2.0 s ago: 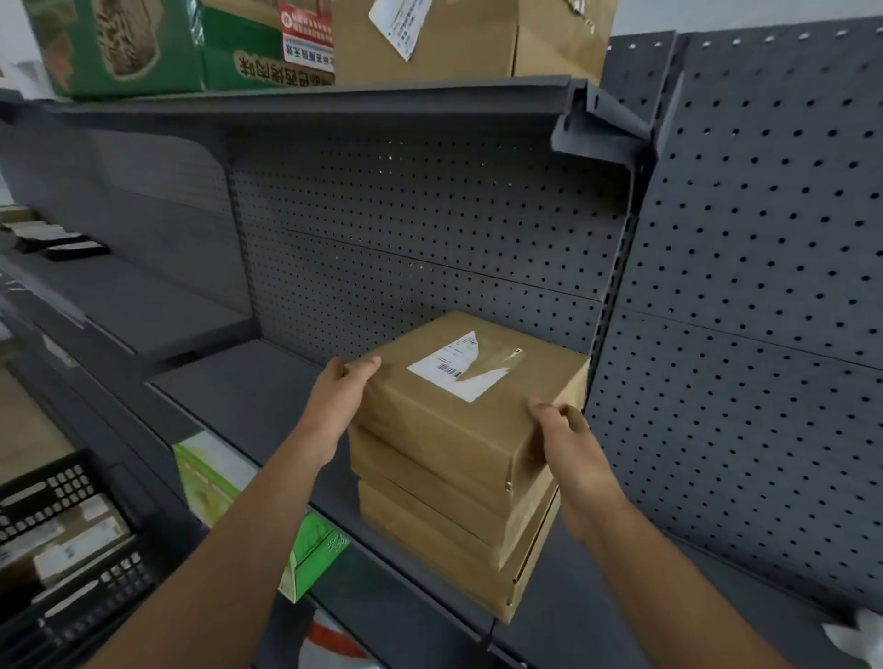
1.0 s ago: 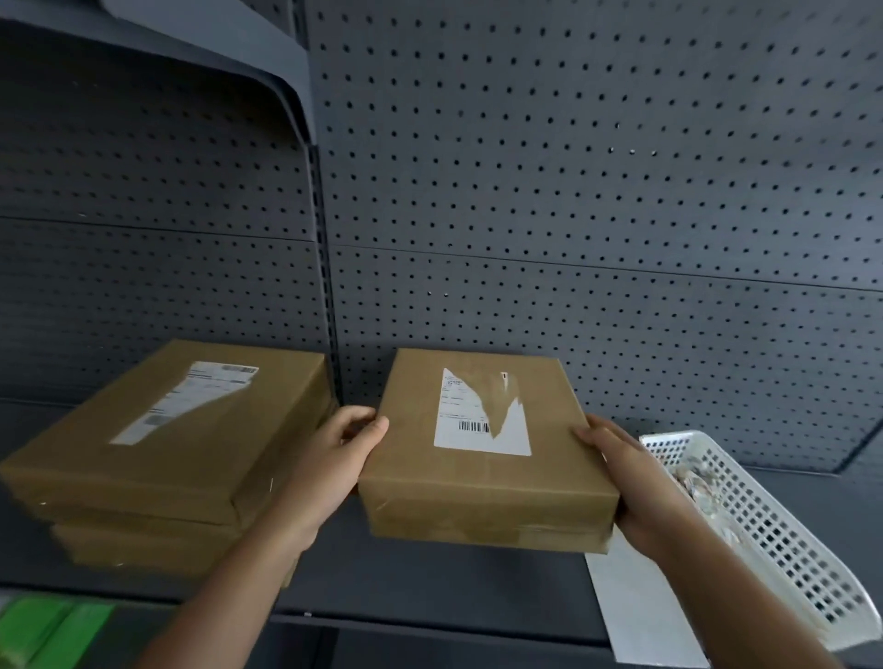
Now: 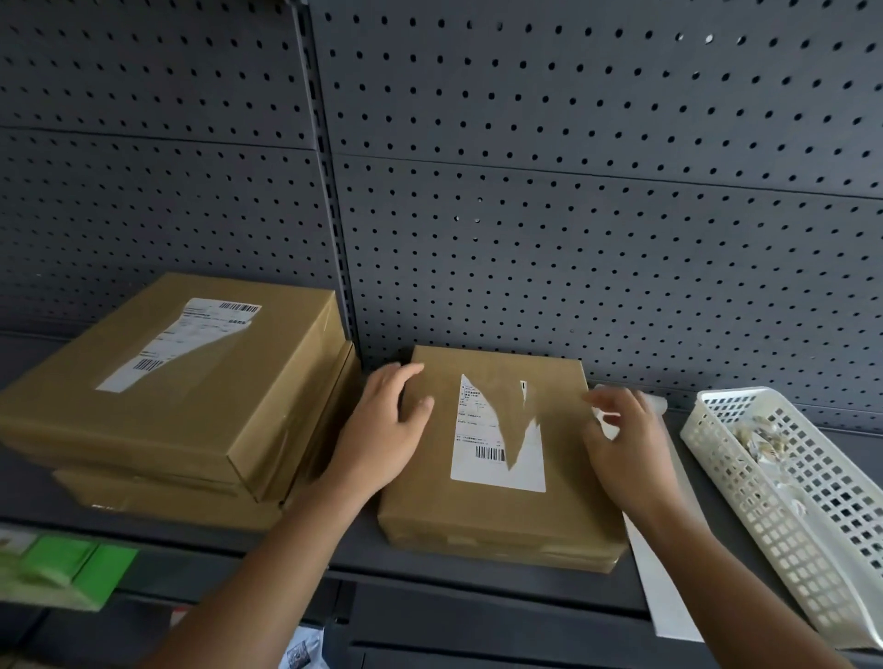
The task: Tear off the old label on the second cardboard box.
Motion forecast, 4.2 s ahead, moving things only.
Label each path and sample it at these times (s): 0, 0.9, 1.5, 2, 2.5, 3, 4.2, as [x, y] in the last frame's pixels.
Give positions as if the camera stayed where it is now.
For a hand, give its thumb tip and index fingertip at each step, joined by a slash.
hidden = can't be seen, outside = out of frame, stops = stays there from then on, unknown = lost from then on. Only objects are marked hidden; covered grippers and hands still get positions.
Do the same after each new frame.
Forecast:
left hand: [431, 395]/[425, 363] [444, 397]/[452, 376] stops
right hand: [582, 417]/[576, 396] [480, 372]/[465, 381] [479, 372]/[465, 381] [475, 373]/[463, 377] [470, 374]/[464, 378] [481, 380]/[479, 383] [477, 397]/[479, 381]

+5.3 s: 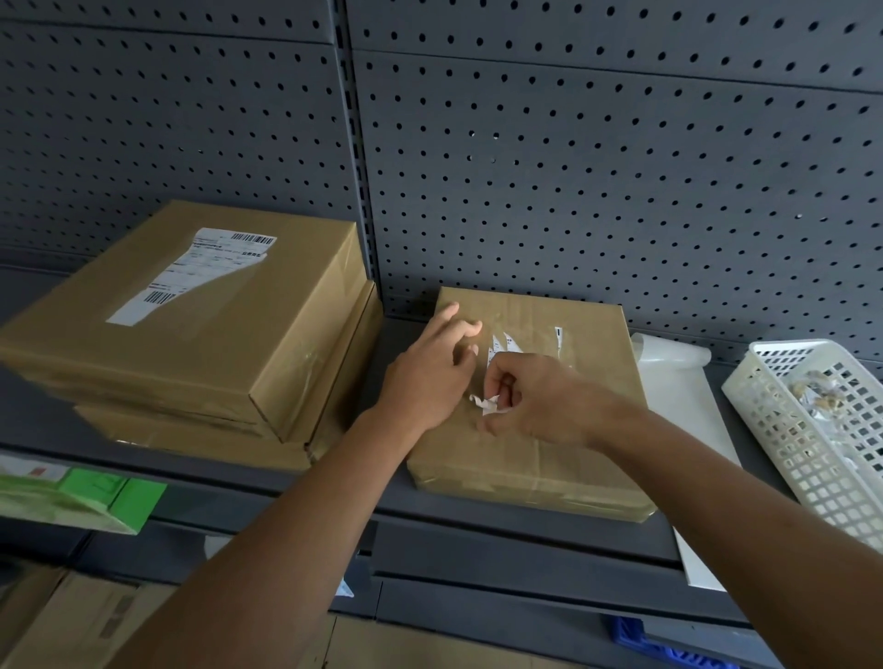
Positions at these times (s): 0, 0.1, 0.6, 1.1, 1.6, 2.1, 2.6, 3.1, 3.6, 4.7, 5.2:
torn white shipping label: [490, 396] [489, 397] [491, 396] [483, 394] [484, 391] [509, 363] [490, 389] [508, 391] [498, 390] [515, 365] [568, 254]
right hand: [480, 423]/[492, 401] [482, 422]/[492, 401] [492, 413]/[494, 396] [490, 406]/[482, 390] [492, 408]/[481, 387] [484, 405]/[475, 364] [480, 410]/[490, 383] [525, 361]/[517, 351] [507, 380]/[495, 371] [529, 329]/[527, 336] [584, 247]/[583, 250]

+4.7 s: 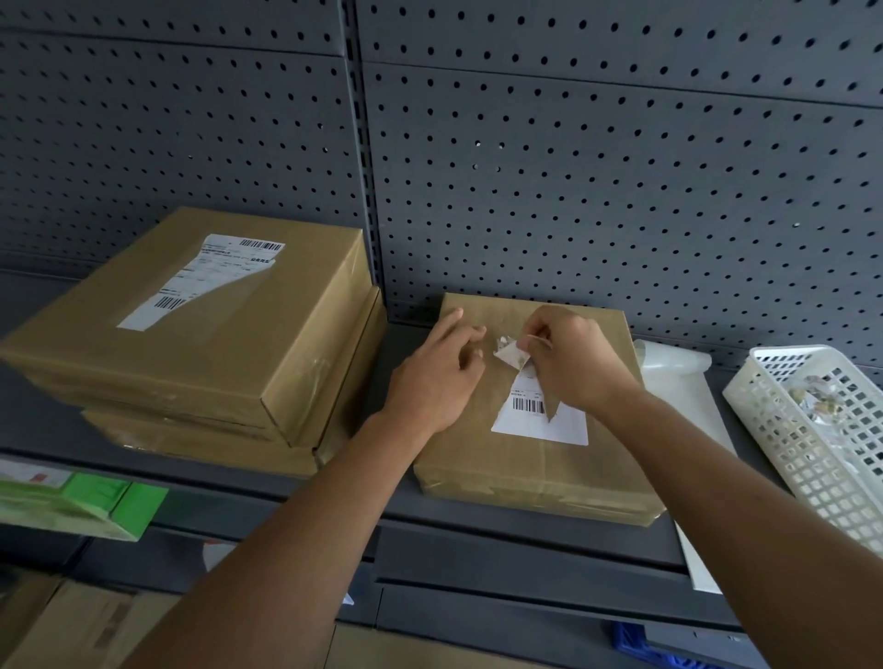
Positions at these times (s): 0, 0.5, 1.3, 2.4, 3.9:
torn white shipping label: [519, 370] [572, 261] [553, 293] [535, 403] [524, 402]
right hand: [532, 334]/[531, 340] [587, 254]/[586, 256] [553, 290]/[546, 289] [559, 394]/[545, 400] [494, 426]/[507, 416]

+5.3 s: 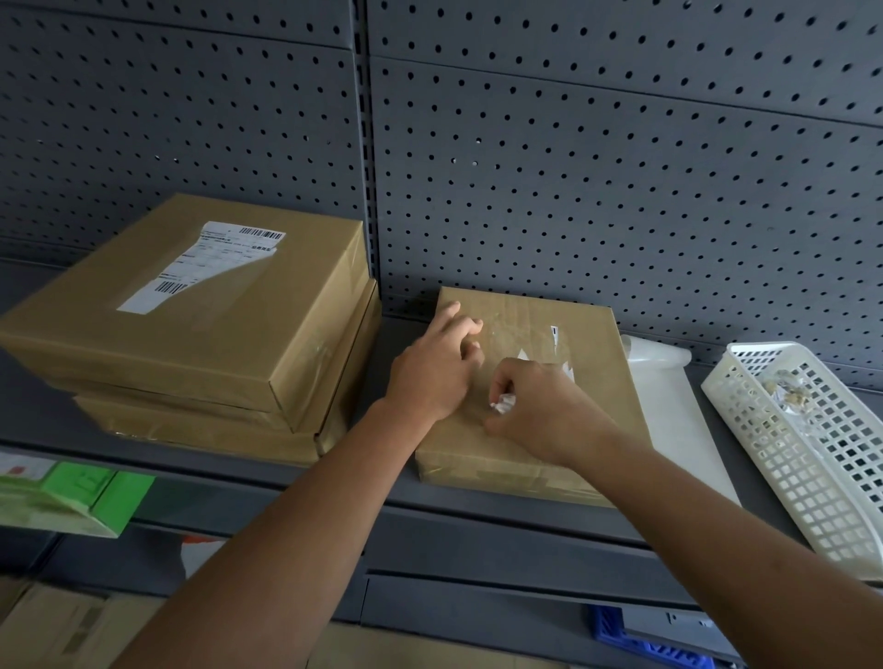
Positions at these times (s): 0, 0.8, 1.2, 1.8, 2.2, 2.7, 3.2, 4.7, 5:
torn white shipping label: [505, 403] [515, 393] [514, 397] [523, 389] [531, 396] [542, 372] [566, 340] [649, 341] [621, 392]
right hand: [490, 413]/[494, 401] [513, 385]/[518, 377] [505, 401]/[514, 407] [528, 381]/[531, 390] [515, 406]/[526, 393] [548, 360]/[545, 358] [592, 333]/[541, 336] [633, 353]/[605, 359] [601, 400]/[603, 413]

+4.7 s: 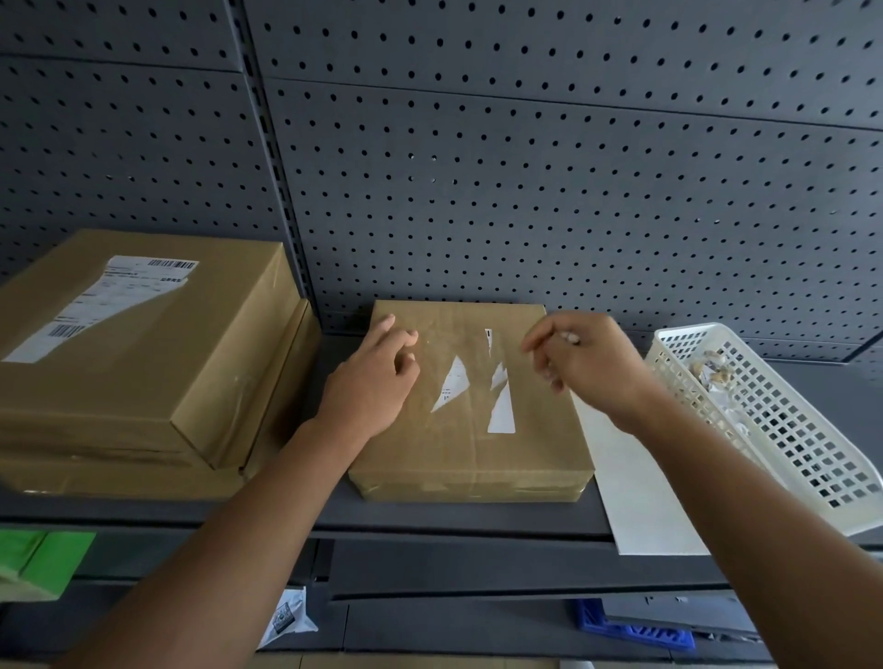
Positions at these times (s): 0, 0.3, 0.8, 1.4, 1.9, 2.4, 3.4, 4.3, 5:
torn white shipping label: [567, 338] [548, 390] [537, 404] [535, 407] [526, 407] [527, 417] [556, 342] [533, 413] [516, 407]
right hand: [554, 351]/[527, 359] [530, 400]/[532, 413] [514, 427]/[517, 424] [514, 425]/[516, 424] [510, 419]/[515, 421] [518, 417]/[516, 425] [535, 350]/[536, 348] [514, 429]/[517, 430] [500, 420]/[507, 425]

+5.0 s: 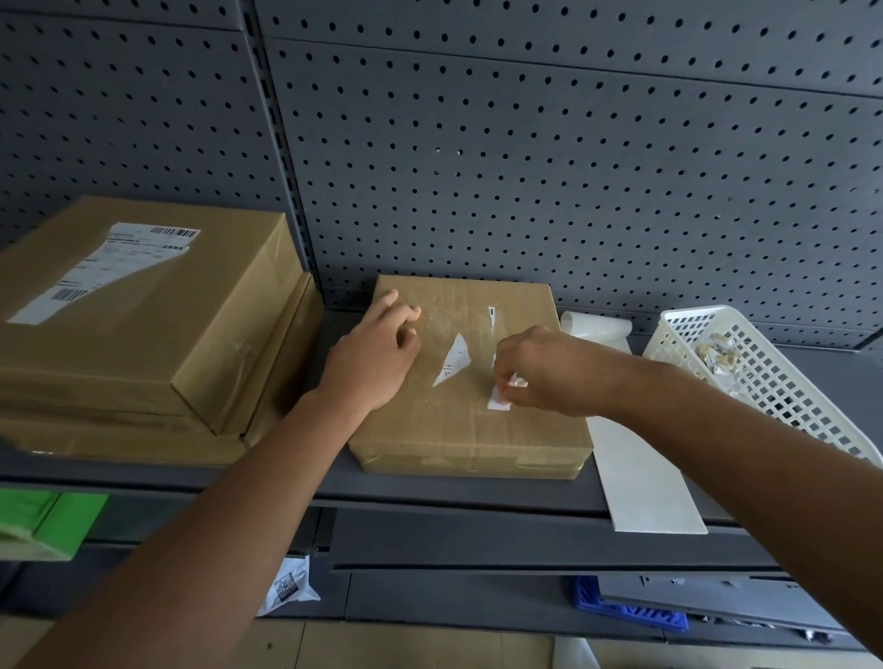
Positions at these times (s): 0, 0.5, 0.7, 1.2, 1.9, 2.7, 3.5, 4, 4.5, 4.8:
torn white shipping label: [516, 382] [509, 372] [502, 366] [503, 363] [528, 378] [766, 331] [725, 358] stops
left hand: [409, 325]/[418, 310] [410, 326]/[420, 310] [409, 326]/[419, 311] [409, 326]/[418, 311] [408, 327]/[417, 311] [479, 330]/[490, 317] [468, 334]/[485, 327] [450, 317]/[463, 308] [419, 335]/[433, 327] [411, 337]/[429, 330]
right hand: [500, 394]/[507, 399] [488, 405]/[496, 397] [491, 411]/[493, 394] [493, 410]/[493, 390] [524, 359]/[512, 381] [746, 334]/[751, 323] [713, 357]/[715, 346] [763, 311]/[731, 313] [524, 392]/[508, 407] [511, 395]/[498, 402]

